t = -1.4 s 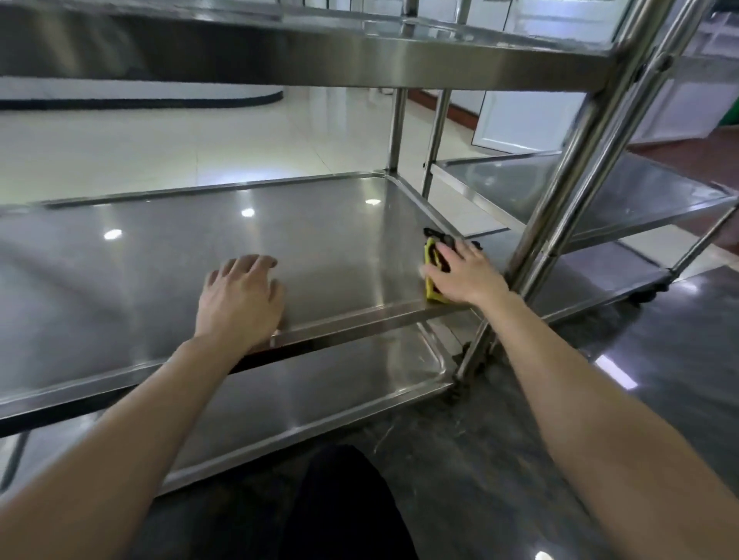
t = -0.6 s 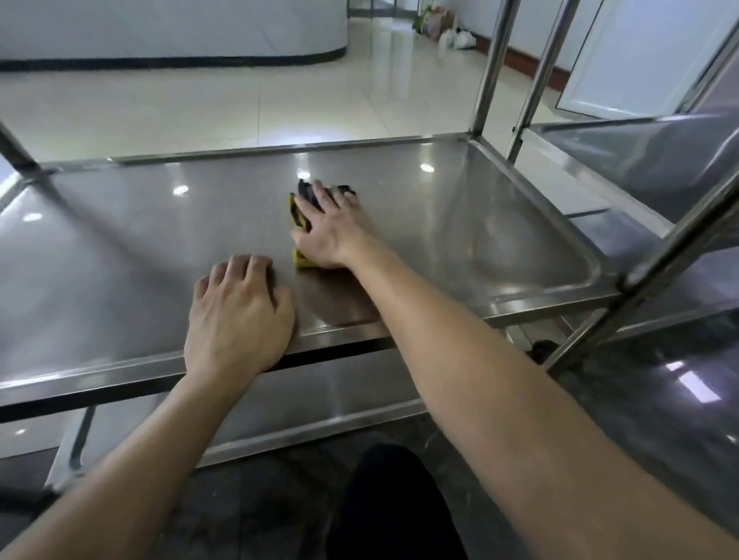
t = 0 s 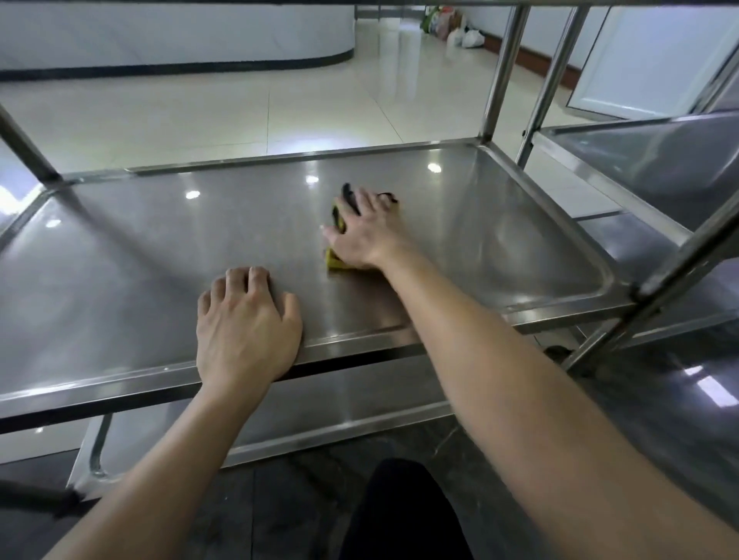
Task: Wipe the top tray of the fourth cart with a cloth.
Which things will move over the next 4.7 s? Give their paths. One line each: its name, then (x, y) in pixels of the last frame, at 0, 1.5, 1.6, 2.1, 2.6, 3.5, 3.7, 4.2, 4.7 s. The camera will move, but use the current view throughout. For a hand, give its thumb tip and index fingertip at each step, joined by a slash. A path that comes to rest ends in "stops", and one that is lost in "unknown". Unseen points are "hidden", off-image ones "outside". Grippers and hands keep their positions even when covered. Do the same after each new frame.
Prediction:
yellow and black cloth: (359, 227) (311, 307) (349, 303) (187, 313) (310, 226) (134, 298) (336, 287) (143, 350) (5, 367)
left hand: (283, 293)/(266, 289) (242, 300)/(251, 274) (196, 307)/(206, 283) (88, 336)/(95, 308) (82, 332)/(92, 308) (78, 337)/(86, 307) (80, 338)/(88, 308) (39, 353)/(62, 326) outside
right hand: (325, 225)/(345, 196) (284, 311)/(288, 267) (328, 304)/(330, 261) (149, 321)/(163, 276) (277, 229)/(305, 209) (101, 309)/(102, 273) (313, 286)/(315, 252) (116, 357)/(119, 310) outside

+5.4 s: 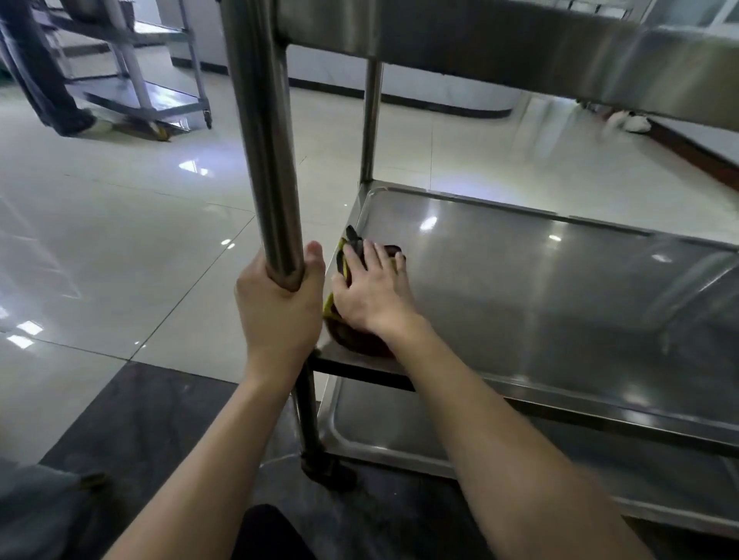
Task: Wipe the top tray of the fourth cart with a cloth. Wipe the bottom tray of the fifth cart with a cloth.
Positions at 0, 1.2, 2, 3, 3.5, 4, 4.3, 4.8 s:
yellow and black cloth: (361, 281) (513, 362) (359, 351) outside outside outside outside (517, 490)
left hand: (311, 243)/(295, 289) (308, 242)/(289, 282) (311, 244)/(292, 266) outside/(719, 357) outside/(726, 355) outside/(737, 352) outside (517, 508)/(503, 483)
right hand: (339, 269)/(348, 243) (502, 389)/(506, 326) (367, 384)/(353, 342) outside outside outside outside (514, 490)/(525, 444)

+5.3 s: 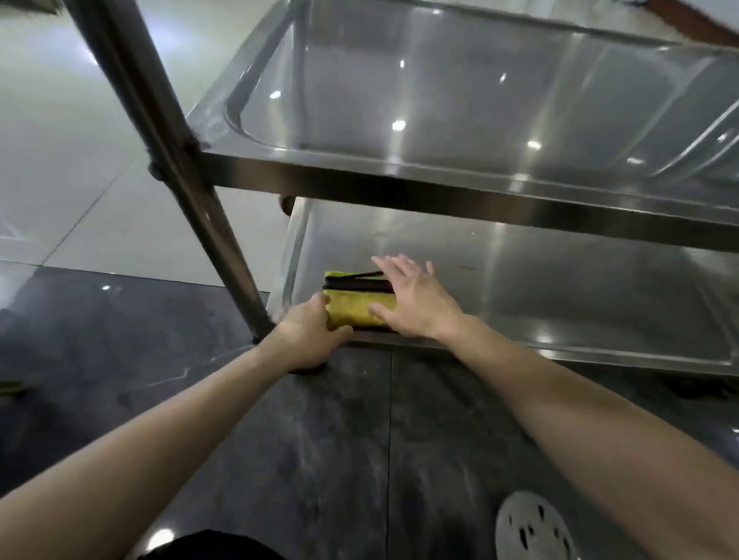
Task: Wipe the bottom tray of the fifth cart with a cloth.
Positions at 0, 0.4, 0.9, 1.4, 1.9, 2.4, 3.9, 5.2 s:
yellow and black cloth: (367, 300) (365, 302) (353, 259) (339, 277) (337, 284) (355, 263) (439, 310) (484, 253)
left hand: (354, 328)/(333, 307) (283, 306)/(242, 301) (261, 271)/(259, 293) (273, 266)/(272, 285) (273, 267)/(273, 289) (273, 263)/(275, 287) (350, 283)/(332, 269) (438, 313)/(421, 283)
right hand: (370, 303)/(375, 258) (336, 325)/(326, 290) (321, 263)/(316, 240) (312, 283)/(308, 250) (307, 290)/(305, 255) (326, 269)/(323, 238) (412, 326)/(410, 294) (467, 254)/(472, 233)

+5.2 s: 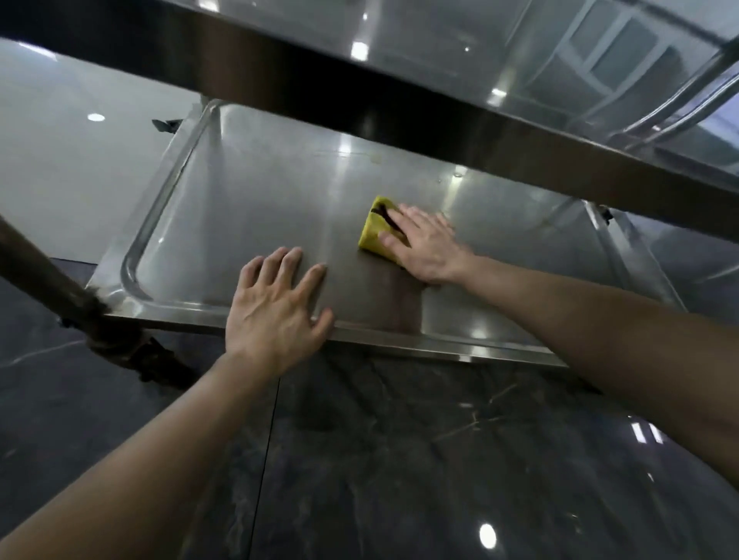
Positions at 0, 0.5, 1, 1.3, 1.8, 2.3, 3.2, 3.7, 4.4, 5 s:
yellow and black cloth: (402, 233) (405, 265) (416, 296) (418, 248) (500, 313) (475, 219) (511, 333) (520, 300) (553, 267) (584, 258)
left hand: (333, 306)/(318, 266) (338, 292)/(314, 273) (347, 293)/(316, 274) (349, 292)/(318, 274) (361, 288)/(329, 264) (422, 296)/(405, 280) (414, 301)/(402, 284) (422, 292)/(399, 284) (516, 314)/(499, 297) (517, 313)/(499, 297)
right hand: (380, 233)/(391, 208) (377, 272)/(374, 238) (388, 300)/(382, 262) (389, 251)/(391, 222) (478, 318)/(474, 283) (451, 215)/(452, 194) (487, 343)/(472, 307) (499, 305)/(487, 276) (533, 269)/(526, 245) (564, 254)/(561, 235)

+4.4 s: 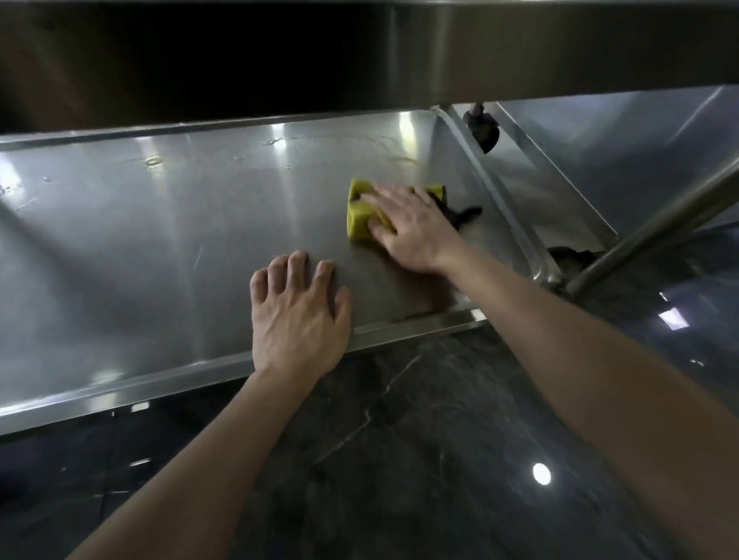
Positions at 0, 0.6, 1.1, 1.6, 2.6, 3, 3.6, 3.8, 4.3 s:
yellow and black cloth: (396, 211) (444, 184) (450, 175) (483, 279) (442, 260) (309, 225) (301, 206) (473, 193) (460, 215)
left hand: (341, 289)/(329, 273) (346, 286)/(329, 272) (349, 291)/(330, 270) (347, 291)/(327, 274) (326, 287)/(323, 258) (298, 301)/(270, 274) (300, 300)/(269, 277) (300, 297)/(270, 277) (265, 315)/(241, 275)
right hand: (366, 223)/(362, 195) (414, 190)/(414, 166) (421, 175)/(421, 154) (455, 294)/(442, 260) (414, 237)/(419, 208) (273, 220)/(279, 188) (275, 207)/(267, 173) (460, 175)/(476, 152) (445, 200)/(457, 173)

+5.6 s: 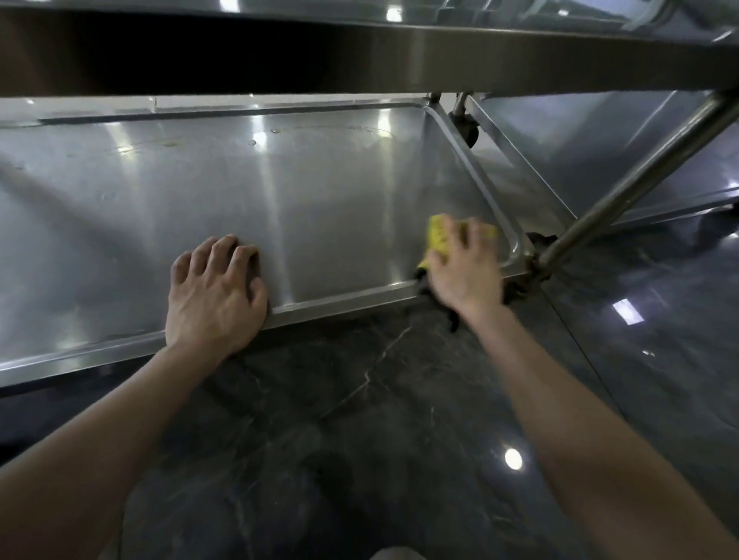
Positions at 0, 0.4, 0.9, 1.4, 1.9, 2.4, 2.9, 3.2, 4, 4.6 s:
yellow and black cloth: (455, 260) (463, 254) (325, 284) (263, 301) (294, 230) (360, 198) (297, 197) (223, 196) (105, 258) (102, 282)
left hand: (258, 278)/(251, 255) (256, 279)/(252, 255) (255, 283)/(251, 257) (175, 281)/(181, 249) (106, 309)/(96, 278) (106, 309)/(94, 276) (106, 308)/(93, 274) (105, 308)/(90, 274) outside (17, 329)/(2, 293)
right hand: (430, 249)/(446, 218) (445, 242)/(456, 212) (308, 291)/(301, 250) (229, 314)/(243, 269) (266, 228)/(290, 197) (343, 188)/(366, 171) (279, 185)/(293, 162) (193, 193)/(212, 166) (65, 266)/(64, 224) (59, 292)/(59, 247)

